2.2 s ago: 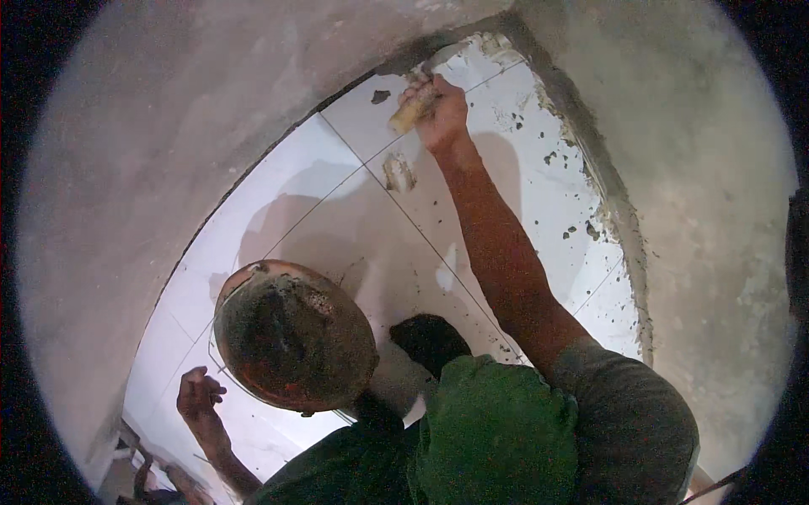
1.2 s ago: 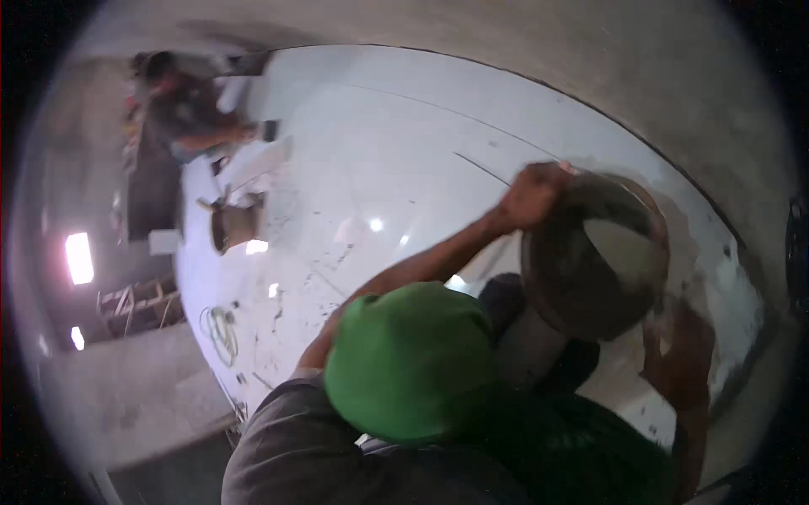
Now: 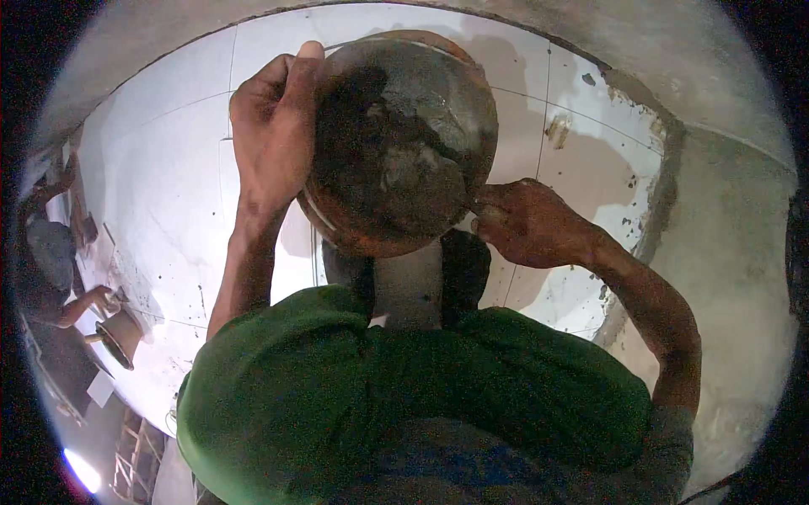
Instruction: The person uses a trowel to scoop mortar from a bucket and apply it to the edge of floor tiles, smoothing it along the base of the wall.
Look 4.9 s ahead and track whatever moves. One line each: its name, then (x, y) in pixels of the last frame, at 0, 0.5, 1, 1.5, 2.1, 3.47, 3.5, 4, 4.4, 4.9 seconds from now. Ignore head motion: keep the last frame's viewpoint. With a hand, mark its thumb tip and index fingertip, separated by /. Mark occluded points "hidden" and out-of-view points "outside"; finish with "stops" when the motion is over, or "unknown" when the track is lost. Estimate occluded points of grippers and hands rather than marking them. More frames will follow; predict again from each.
orange mortar bucket: (398, 143) (381, 136) (348, 139) (362, 142) (355, 148) (370, 148) (373, 147) (409, 148) (409, 148) (437, 150)
mortar trowel: (436, 189) (444, 157) (574, 144) (588, 101) (616, 76) (601, 77) (593, 67) (554, 68) (568, 78) (515, 111)
left hand: (316, 51)/(328, 90) (266, 59)/(289, 69) (222, 81)/(242, 108) (225, 97)/(248, 125) (225, 118)/(255, 128) (265, 123)/(270, 120) (274, 125)/(275, 121) (313, 153)/(295, 124) (239, 194)/(236, 191) (328, 84)/(340, 127)
right hand: (480, 224)/(471, 208) (496, 204)/(505, 196) (602, 160)/(604, 166) (602, 147)/(607, 141) (625, 114)/(629, 94) (611, 119)/(618, 110) (600, 114)/(603, 104) (570, 114)/(574, 114) (587, 131)/(590, 130) (555, 158)/(570, 143)

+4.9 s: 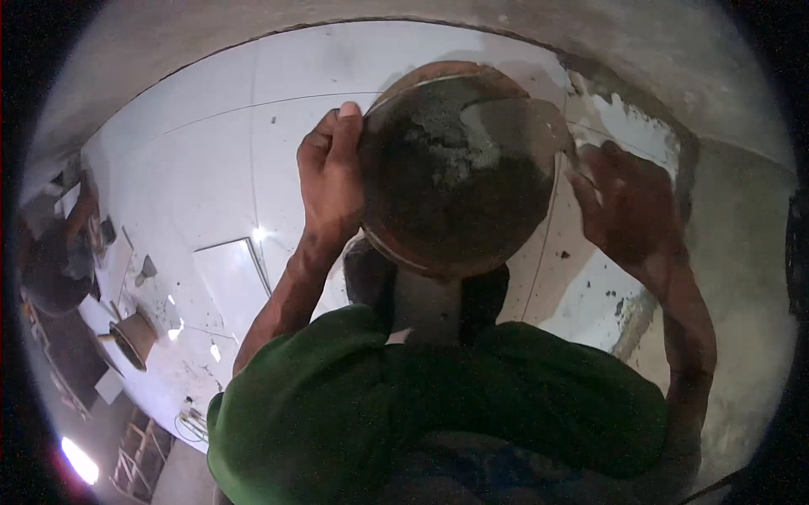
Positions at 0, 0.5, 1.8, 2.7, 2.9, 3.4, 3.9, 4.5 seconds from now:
orange mortar bucket: (458, 170) (426, 178) (267, 198) (257, 194) (260, 193) (310, 173) (389, 166) (279, 213)
mortar trowel: (533, 134) (481, 194) (583, 69) (629, 87) (575, 73) (513, 73) (421, 168) (432, 166)
left hand: (354, 107)/(365, 149) (317, 138)/(336, 158) (195, 198)/(220, 187) (197, 199)/(203, 191) (190, 200)/(213, 190) (205, 172)/(227, 166) (307, 112)/(319, 149) (193, 236)/(212, 221)
right hand: (572, 180)/(586, 165) (536, 228)/(548, 222) (609, 113)/(607, 94) (643, 118)/(649, 102) (609, 107)/(609, 97) (564, 131)/(566, 114) (453, 192)/(462, 181) (506, 154)/(522, 171)

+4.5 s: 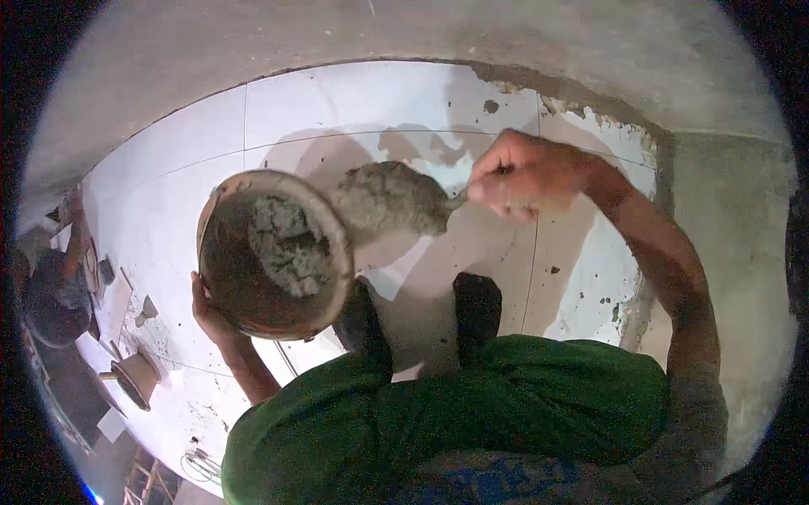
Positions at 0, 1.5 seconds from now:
orange mortar bucket: (276, 254) (239, 263)
mortar trowel: (417, 201) (553, 83)
left hand: (195, 277)/(212, 263) (184, 287)/(192, 278)
right hand: (484, 182)/(501, 196) (575, 118)/(574, 105)

